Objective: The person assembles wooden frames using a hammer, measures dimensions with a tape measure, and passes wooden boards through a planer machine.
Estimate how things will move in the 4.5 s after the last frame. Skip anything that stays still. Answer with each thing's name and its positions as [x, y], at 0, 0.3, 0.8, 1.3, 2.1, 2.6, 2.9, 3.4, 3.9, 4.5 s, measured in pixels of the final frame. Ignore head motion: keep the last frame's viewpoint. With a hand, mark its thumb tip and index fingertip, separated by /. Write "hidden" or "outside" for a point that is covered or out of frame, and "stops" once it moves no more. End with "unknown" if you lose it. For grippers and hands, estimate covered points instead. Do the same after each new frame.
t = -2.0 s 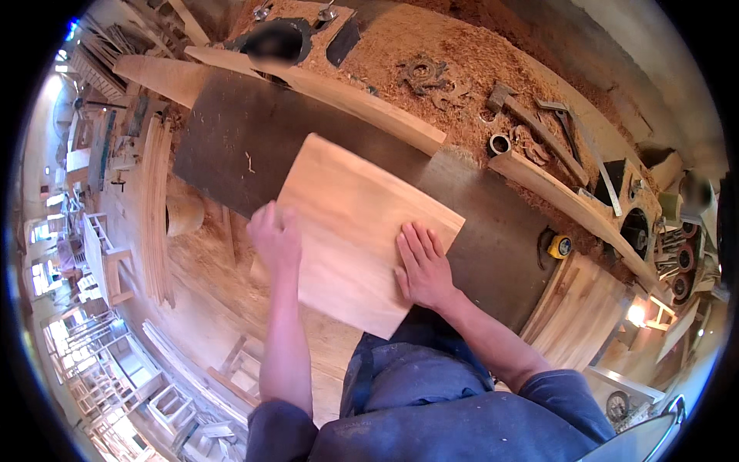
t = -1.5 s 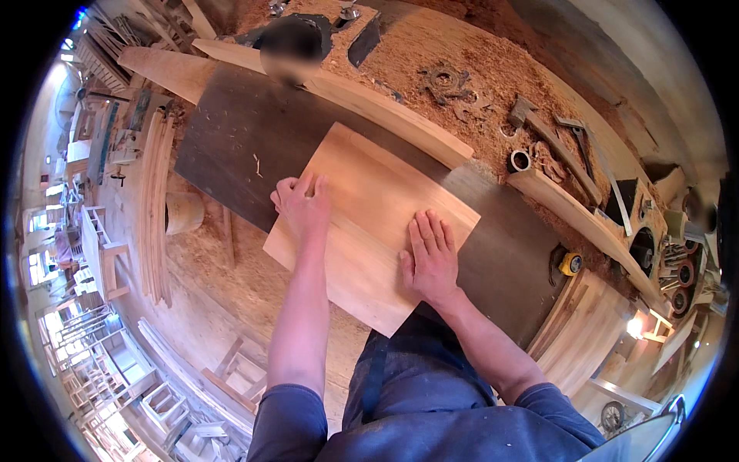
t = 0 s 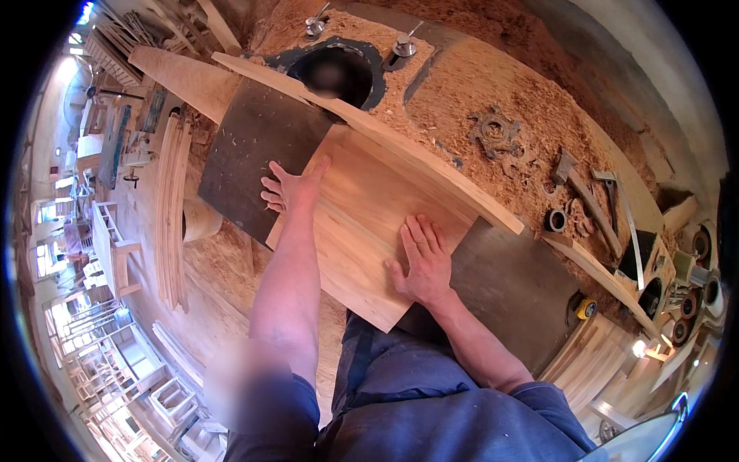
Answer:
square wooden panel: [369, 225] [359, 217] [331, 198] [310, 182] [280, 156] [265, 182] [337, 234] [393, 242] [327, 200] [248, 154]
right hand: [394, 263]/[405, 228] [383, 255]/[394, 220] [349, 235]/[360, 198] [318, 216]/[329, 176] [276, 179]/[284, 143] [268, 206]/[275, 171] [358, 270]/[368, 238] [422, 273]/[434, 246] [346, 226]/[357, 196] [247, 166]/[255, 135]

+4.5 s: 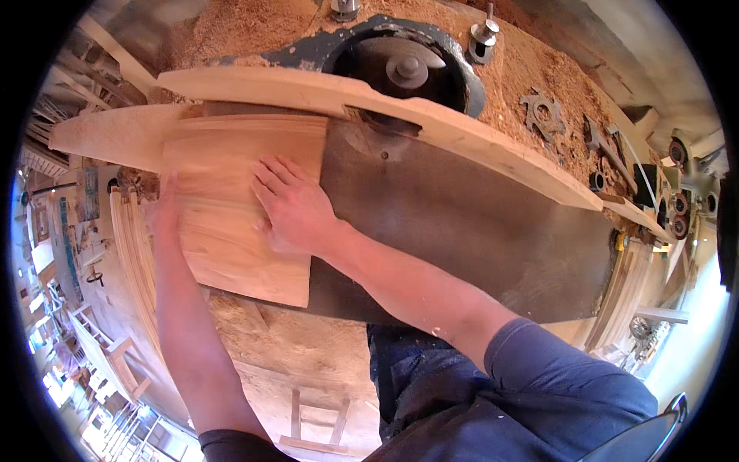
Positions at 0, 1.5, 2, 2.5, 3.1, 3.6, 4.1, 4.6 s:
square wooden panel: [242, 206] [469, 255] [483, 251] [465, 246] [448, 241] [421, 238] [390, 229] [360, 222]
left hand: [178, 177]/[148, 199] [474, 326]/[471, 319] [440, 308]/[420, 320] [395, 202]/[323, 227] [369, 194]/[289, 220] [335, 188]/[259, 218] [301, 179]/[229, 211] [267, 171]/[203, 203]
right hand: [263, 225]/[260, 178] [519, 267]/[519, 246] [517, 263]/[518, 238] [505, 269]/[510, 236] [487, 265]/[490, 232] [466, 262]/[468, 228] [437, 253]/[439, 225] [404, 246]/[404, 217]

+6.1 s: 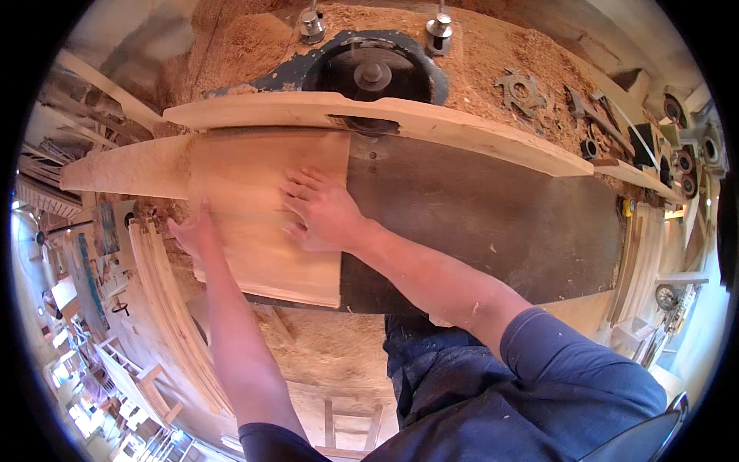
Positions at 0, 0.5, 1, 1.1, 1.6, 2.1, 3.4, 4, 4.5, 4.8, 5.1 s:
square wooden panel: [269, 217] [437, 245] [462, 236] [445, 234] [344, 228] [264, 205] [543, 261] [542, 266] [542, 266] [536, 266] [535, 269]
yellow tape measure: [627, 208] [627, 208] [627, 208] [627, 208] [627, 208] [627, 208] [605, 266] [590, 296] [604, 255] [602, 253] [598, 252]
left hand: [205, 198]/[168, 218] [369, 231]/[352, 243] [391, 213]/[384, 229] [370, 212]/[364, 228] [257, 205]/[255, 218] [201, 200]/[202, 208] [554, 318]/[550, 318] [544, 289]/[537, 270] [462, 286]/[426, 280] [502, 327]/[488, 324] [507, 331]/[497, 331]
right hand: [294, 227]/[291, 203] [493, 257]/[490, 242] [514, 243]/[514, 226] [500, 243]/[500, 224] [392, 235]/[390, 211] [295, 228]/[291, 201] [602, 274]/[605, 255] [582, 301]/[580, 289] [602, 254]/[601, 252] [599, 253]/[598, 252] [596, 256]/[591, 253]

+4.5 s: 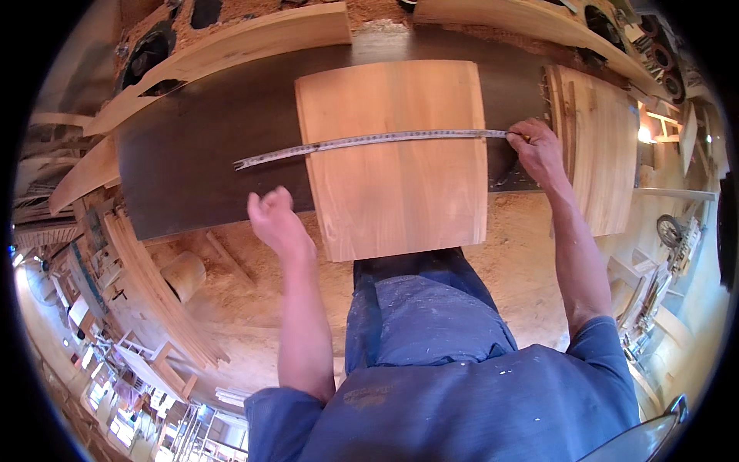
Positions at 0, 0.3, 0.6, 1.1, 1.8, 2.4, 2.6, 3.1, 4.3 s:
yellow tape measure: [520, 137] [512, 135] [491, 129] [491, 111] [470, 83] [470, 70] [456, 71] [452, 68] [449, 64]
left hand: [281, 191]/[259, 193] [365, 239]/[353, 237] [367, 243]/[359, 243] [243, 277]/[254, 271] [281, 230]/[287, 225] [236, 274]/[241, 266] [239, 267]/[244, 259] [297, 205]/[299, 206] [305, 198]/[308, 192]
right hand: [511, 136]/[512, 134] [504, 134]/[504, 133] [482, 132]/[479, 130] [479, 116]/[476, 109] [467, 84]/[464, 81] [464, 72]/[461, 68] [453, 73]/[452, 68] [452, 70]/[449, 65] [447, 66]/[446, 62]

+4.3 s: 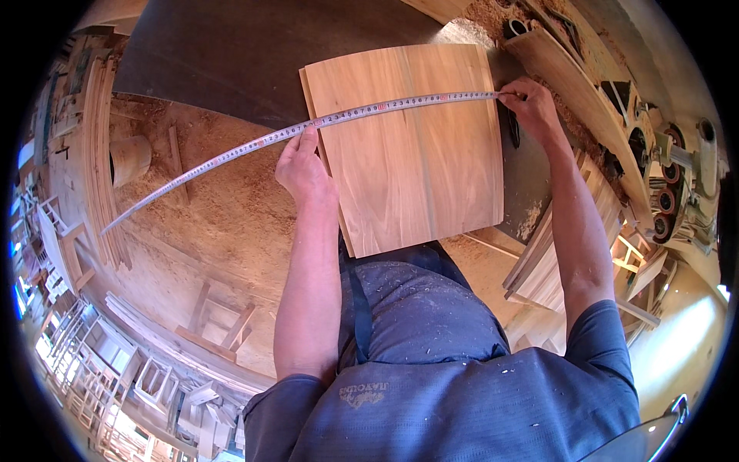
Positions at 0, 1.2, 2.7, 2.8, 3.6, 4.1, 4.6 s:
square wooden panel: [406, 147] [406, 141] [384, 137] [387, 137] [339, 126] [271, 114] [262, 113]
yellow tape measure: [513, 96] [508, 97] [488, 91] [499, 102] [548, 181] stops
left hand: [308, 128]/[313, 124] [300, 132]/[304, 125] [286, 134]/[292, 128] [285, 136]/[293, 130] [279, 188]/[295, 181] [227, 181]/[248, 183] [226, 181]/[236, 171]
right hand: [502, 97]/[503, 94] [497, 97]/[493, 93] [484, 98]/[488, 94] [486, 102]/[488, 98] [536, 179]/[540, 164] [572, 109]/[580, 93] [558, 55]/[559, 44]

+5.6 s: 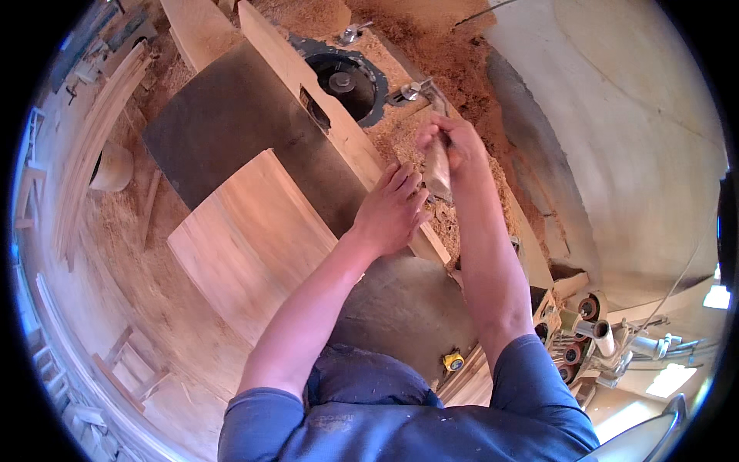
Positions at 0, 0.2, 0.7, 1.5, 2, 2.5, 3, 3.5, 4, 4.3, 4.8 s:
wooden-handled hatchet hammer: [438, 139] [446, 138] [444, 126] [457, 120] [455, 147] [382, 289] [403, 259] [393, 262] [479, 235] [430, 156] [441, 97]
right hand: [434, 118]/[434, 117] [442, 118]/[443, 120] [438, 111]/[436, 111] [451, 105]/[448, 105] [437, 181]/[448, 173] [395, 319]/[402, 299] [402, 288]/[408, 259] [391, 282]/[400, 256] [469, 274]/[467, 255] [444, 165]/[418, 125] [442, 108]/[407, 69]

